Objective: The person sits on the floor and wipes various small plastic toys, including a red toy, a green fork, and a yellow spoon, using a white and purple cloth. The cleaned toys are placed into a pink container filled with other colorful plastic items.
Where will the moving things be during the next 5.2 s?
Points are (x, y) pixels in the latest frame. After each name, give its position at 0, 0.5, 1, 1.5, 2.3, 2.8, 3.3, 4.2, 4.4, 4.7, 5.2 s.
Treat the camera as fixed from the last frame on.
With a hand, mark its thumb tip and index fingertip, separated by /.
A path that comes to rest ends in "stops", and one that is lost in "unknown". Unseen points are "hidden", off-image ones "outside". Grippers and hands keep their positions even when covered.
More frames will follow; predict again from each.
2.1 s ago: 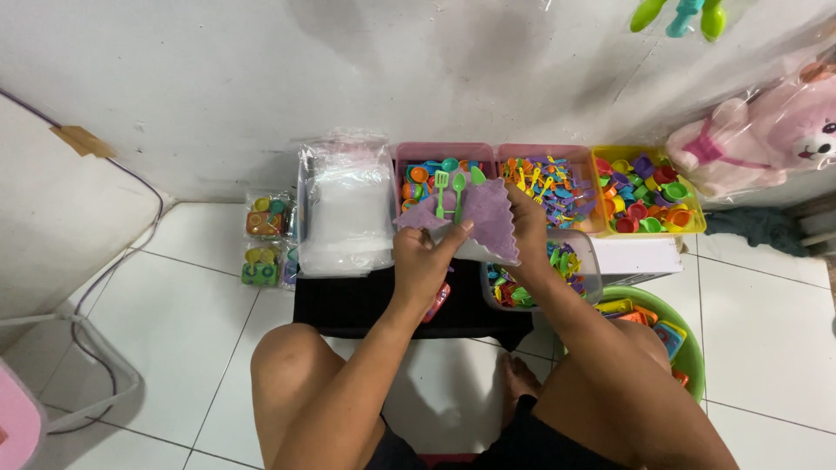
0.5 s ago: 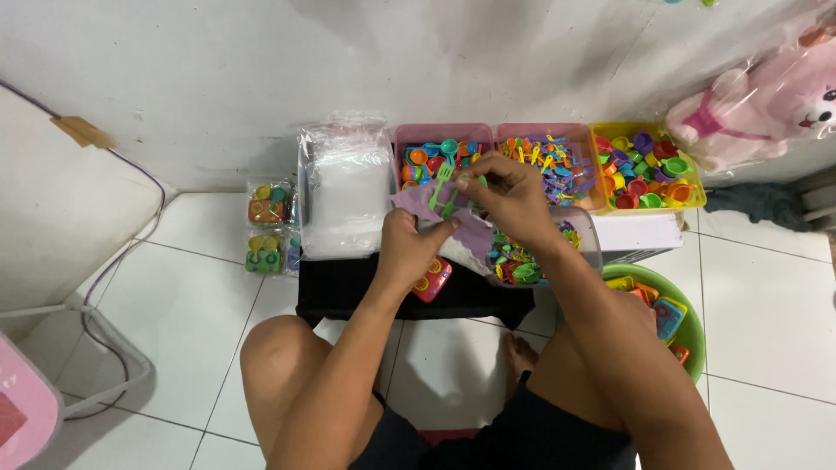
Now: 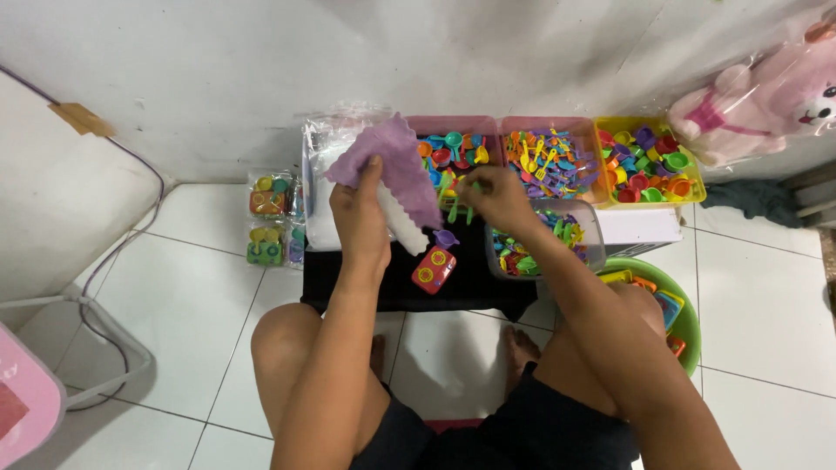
purple and white cloth: (392, 176) (378, 166) (361, 161) (375, 167) (408, 176) (467, 169) (456, 184) (451, 193) (456, 196) (459, 190) (457, 167)
green toy utensil set: (456, 200) (414, 245) stops
yellow toy pan: hidden hidden hidden hidden (476, 162) (481, 177) (488, 174) (482, 176) (478, 187) (478, 184) (485, 176)
left hand: (379, 158)/(376, 156) (350, 144)/(359, 145) (347, 155)/(347, 149) (352, 165)/(352, 159) (381, 168)/(387, 157) (418, 139)/(458, 148) (464, 184)/(452, 172) (459, 190)/(453, 165) (466, 193)/(461, 180) (464, 186)/(468, 189) (460, 177)/(461, 171)
right hand: (456, 195)/(458, 188) (447, 193)/(447, 184) (484, 191)/(482, 182) (485, 188)/(480, 183) (487, 149)/(485, 140) (490, 165)/(489, 161) (482, 175)/(476, 165) (481, 195)/(485, 157) (472, 202)/(471, 170) (469, 199)/(475, 162) (475, 186)/(485, 162)

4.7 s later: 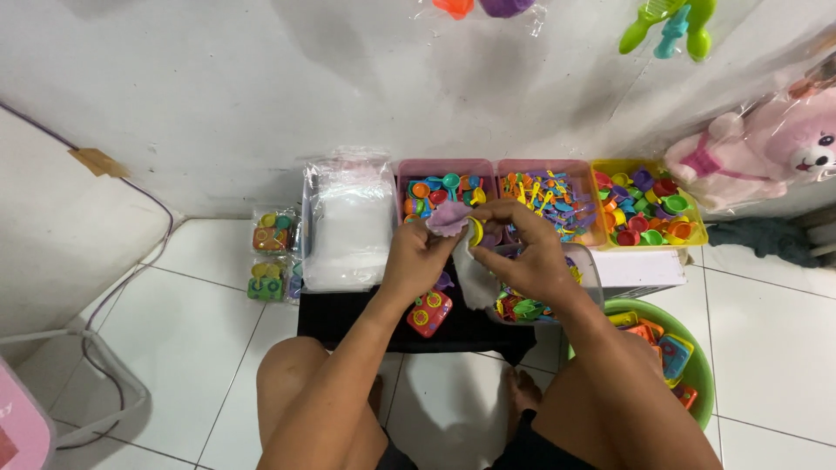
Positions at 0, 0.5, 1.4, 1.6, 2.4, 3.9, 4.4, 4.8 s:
purple and white cloth: (456, 236) (454, 214) (459, 217) (460, 224) (457, 234) (444, 226) (456, 238) (456, 218)
yellow toy pan: (474, 231) (481, 224) (478, 213) (471, 218) (473, 225) (447, 218) (463, 217) (459, 219)
left hand: (461, 233)/(465, 235) (457, 224)/(458, 218) (442, 219)/(453, 221) (447, 214)/(450, 217) (457, 213)/(460, 229) (432, 207)/(435, 206) (445, 204)/(451, 213) (450, 223)/(448, 206)
right hand: (466, 246)/(472, 210) (472, 234)/(481, 211) (468, 221)/(481, 199) (469, 224)/(470, 207) (471, 233)/(478, 195) (471, 225)/(468, 241) (494, 219)/(487, 229) (489, 220)/(485, 226)

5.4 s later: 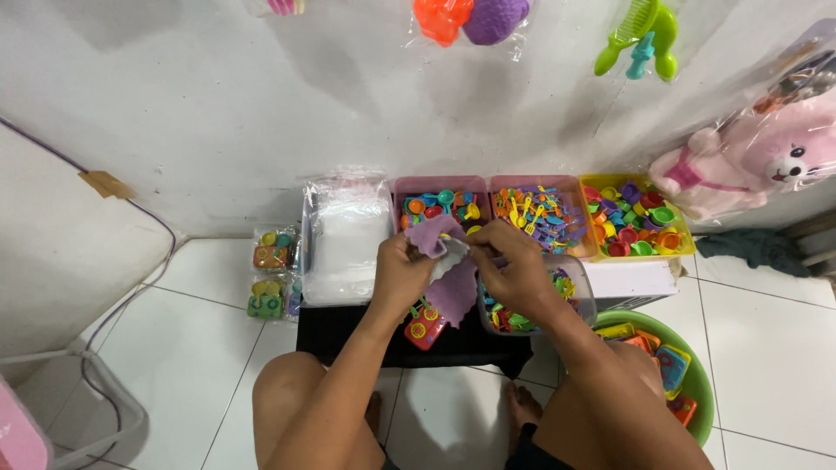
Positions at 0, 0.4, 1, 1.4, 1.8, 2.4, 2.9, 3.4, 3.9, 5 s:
purple and white cloth: (445, 262) (453, 270) (450, 272) (445, 241) (434, 237) (434, 238) (421, 234) (400, 249) (392, 273) (432, 274)
yellow toy pan: (445, 238) hidden hidden hidden hidden (463, 217) hidden hidden hidden (386, 306)
left hand: (449, 244)/(448, 239) (443, 255)/(444, 273) (445, 269)/(450, 243) (435, 264)/(439, 269) (427, 236)/(436, 244) (422, 236)/(427, 241) (365, 220)/(375, 219) (365, 246)/(383, 237) (355, 267)/(374, 255) (401, 259)/(425, 247)
right hand: (471, 244)/(464, 243) (479, 246)/(471, 241) (466, 242)/(457, 236) (474, 232)/(467, 226) (460, 246)/(462, 238) (468, 235)/(471, 233) (439, 293)/(440, 290) (541, 272)/(552, 272) (553, 280)/(552, 276) (449, 296)/(447, 290)

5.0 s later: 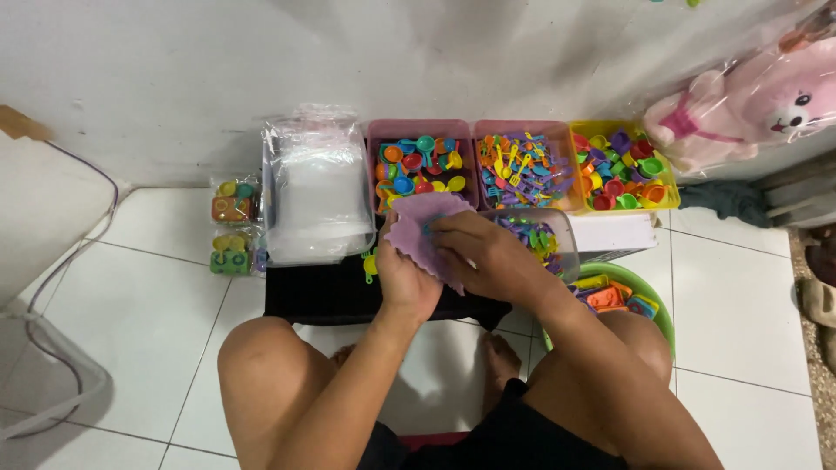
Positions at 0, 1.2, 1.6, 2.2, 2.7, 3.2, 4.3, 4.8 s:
purple and white cloth: (422, 228) (411, 229) (412, 231) (407, 229) (411, 217) (408, 223) (385, 205) (392, 212)
small blue toy cutlery pair: (428, 230) (426, 212) (425, 219) (419, 220) (430, 211) hidden (436, 228) (454, 252)
left hand: (387, 212)/(413, 198) (361, 212)/(406, 186) (370, 208)/(409, 191) (358, 208)/(404, 190) (400, 216)/(418, 190) (417, 211)/(430, 200) (367, 205)/(382, 186) (346, 199)/(365, 185)
right hand: (442, 251)/(439, 245) (440, 211)/(428, 214) (436, 217)/(426, 219) (431, 224)/(421, 221) (439, 208)/(430, 212) (429, 222)/(421, 223) (444, 226)/(441, 226) (504, 200)/(498, 194)

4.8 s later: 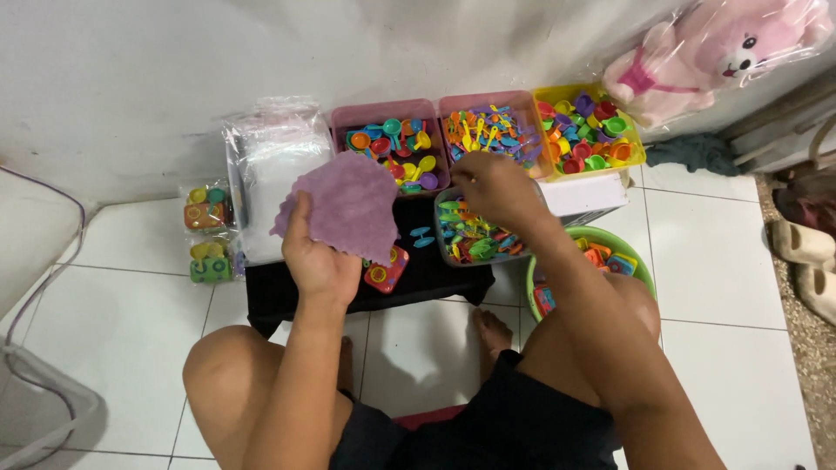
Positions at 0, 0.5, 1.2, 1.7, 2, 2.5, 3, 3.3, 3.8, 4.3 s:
purple and white cloth: (345, 205) (370, 209) (342, 205) (345, 206) (354, 207) (382, 223) (374, 223) (373, 220) (366, 223) (368, 227)
small yellow toy cutlery pair: hidden hidden hidden (491, 193) (455, 194) (390, 211) (379, 217) (383, 214) (379, 216) (378, 208)
left hand: (294, 197)/(314, 180) (286, 202)/(319, 184) (279, 203)/(304, 181) (285, 198)/(309, 180) (306, 194)/(334, 179) (344, 198)/(373, 183) (344, 201)/(375, 187) (349, 201)/(384, 186) (339, 201)/(382, 181) (341, 208)/(380, 188)
right hand: (460, 179)/(454, 174) (523, 200)/(522, 199) (490, 214)/(500, 210) (502, 197)/(510, 189) (466, 197)/(469, 182) (403, 218)/(396, 208) (392, 226)/(383, 234) (392, 221)/(379, 219) (390, 225)/(380, 229) (390, 218)/(380, 217)

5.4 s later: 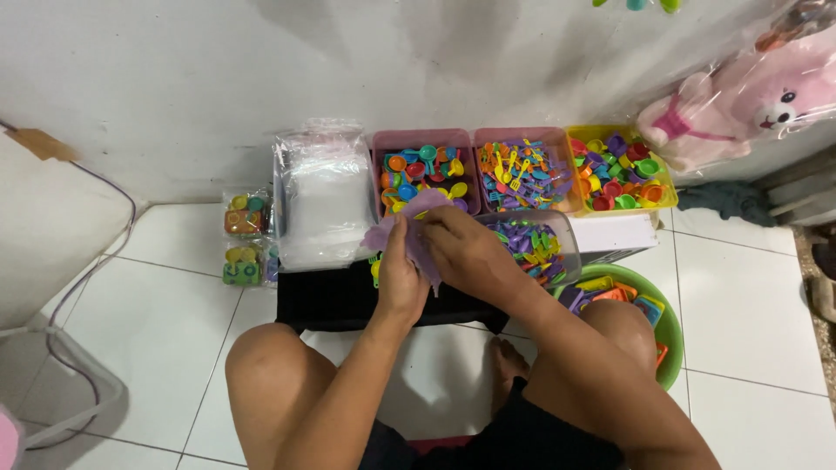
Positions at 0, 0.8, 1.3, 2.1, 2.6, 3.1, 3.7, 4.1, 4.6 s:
purple and white cloth: (413, 232) (413, 228) (407, 227) (408, 230) (403, 228) (405, 229) (397, 233) (376, 234) (360, 291)
small yellow toy cutlery pair: (422, 217) (419, 242) (415, 239) (423, 226) (423, 224) (416, 229) (453, 189) (440, 247) (452, 247)
left hand: (394, 217)/(430, 212) (393, 216)/(429, 203) (385, 206)/(428, 200) (384, 213)/(426, 195) (377, 216)/(417, 198) (383, 216)/(421, 200) (363, 223)/(389, 208) (391, 259)/(374, 235) (356, 313)/(352, 283)
right hand: (429, 235)/(421, 232) (424, 256)/(424, 251) (425, 250)/(416, 250) (433, 231)/(428, 233) (431, 222)/(420, 225) (424, 231)/(417, 231) (455, 204)/(453, 206) (453, 240)/(443, 233) (473, 216)/(476, 221)

